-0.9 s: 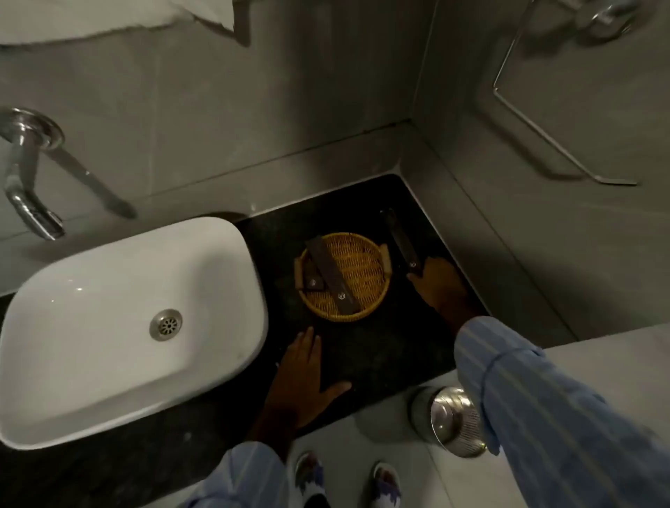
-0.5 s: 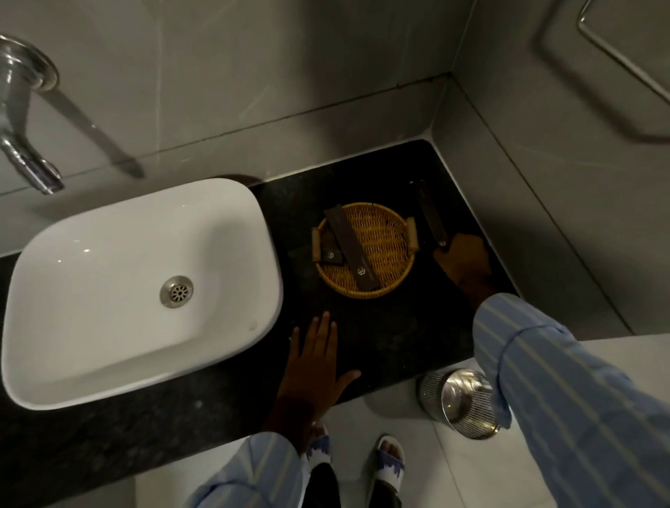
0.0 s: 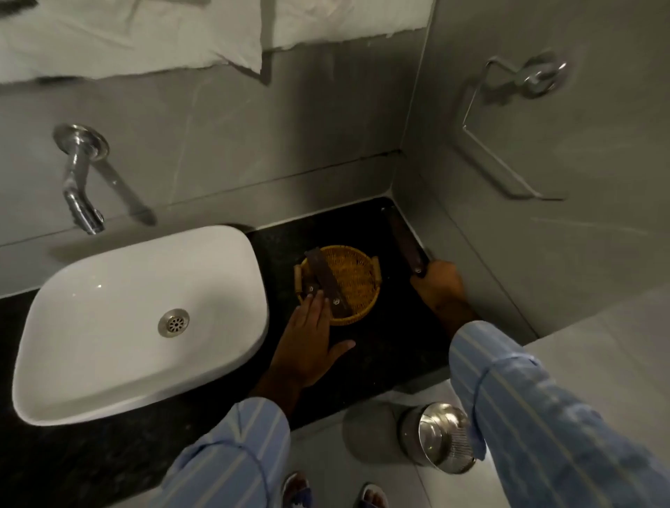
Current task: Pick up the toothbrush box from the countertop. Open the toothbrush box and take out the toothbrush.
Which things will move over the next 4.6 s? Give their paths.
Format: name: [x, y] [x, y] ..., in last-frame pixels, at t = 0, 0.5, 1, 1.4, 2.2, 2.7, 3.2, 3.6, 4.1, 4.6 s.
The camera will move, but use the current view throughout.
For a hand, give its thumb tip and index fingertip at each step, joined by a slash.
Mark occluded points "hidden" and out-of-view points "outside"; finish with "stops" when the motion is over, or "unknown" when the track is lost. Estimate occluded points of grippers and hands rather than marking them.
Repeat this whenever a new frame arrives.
long dark brown toothbrush box: [406, 241] [402, 185] [418, 154] [415, 155] [412, 123] [416, 113] [389, 78] [443, 72] [453, 81] [513, 49]
small toothpaste tube with red cap: hidden hidden hidden hidden hidden hidden hidden [362, 167] [379, 208] [357, 201]
left hand: [354, 335]/[325, 295] [375, 161]/[338, 125] [360, 92]/[369, 95] [347, 97]/[364, 90] [327, 97]/[317, 84] [316, 131]/[332, 131] [322, 155]/[336, 155] [365, 181]/[361, 171] [397, 188]/[388, 184] [346, 211]/[346, 218]
right hand: [414, 277]/[423, 281] [429, 238]/[436, 239] [470, 210]/[466, 201] [466, 201]/[461, 190] [421, 114]/[411, 120] [425, 99]/[417, 103] [392, 41]/[398, 76] [455, 43]/[460, 69] [459, 63]/[475, 77] [544, 15]/[533, 50]

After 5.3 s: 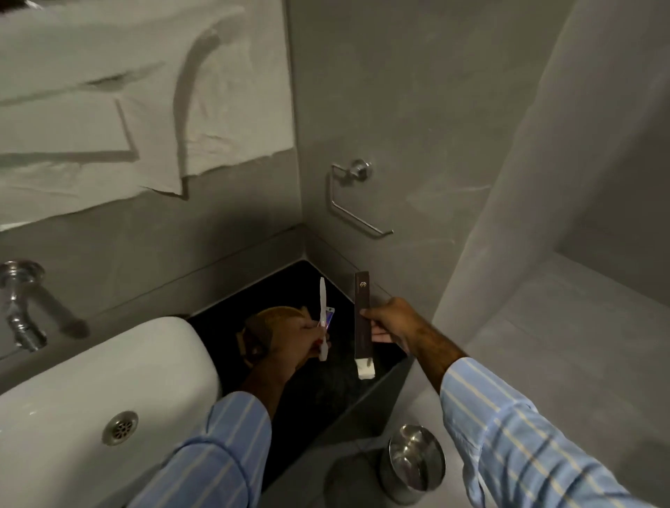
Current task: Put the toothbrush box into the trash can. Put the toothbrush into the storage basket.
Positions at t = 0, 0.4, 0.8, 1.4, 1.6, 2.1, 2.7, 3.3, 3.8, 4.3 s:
long dark brown toothbrush box: [362, 317] [404, 396] [437, 472] [419, 453] [419, 453] [419, 453] [419, 453] hidden hidden hidden
white toothbrush: [323, 318] [376, 373] [402, 403] [412, 401] [413, 397] [408, 352] [326, 315] [273, 312] [279, 315] [277, 322]
small toothpaste tube with red cap: [328, 319] [380, 375] [407, 407] [416, 404] [417, 401] [381, 359] [342, 312] [297, 300] [290, 310] [291, 313]
left hand: [322, 331]/[325, 331] [373, 387]/[375, 387] [397, 419]/[396, 420] [408, 413]/[406, 411] [408, 406]/[405, 403] [390, 348]/[390, 346] [306, 309]/[304, 306] [261, 303]/[259, 308] [274, 301]/[271, 303] [270, 305]/[269, 299]
right hand: [364, 314]/[366, 318] [408, 384]/[408, 391] [440, 429]/[439, 441] [451, 415]/[451, 426] [438, 386]/[436, 385] [391, 341]/[389, 346] [338, 311]/[337, 306] [296, 295]/[292, 288] [289, 304]/[287, 299] [290, 307]/[286, 301]

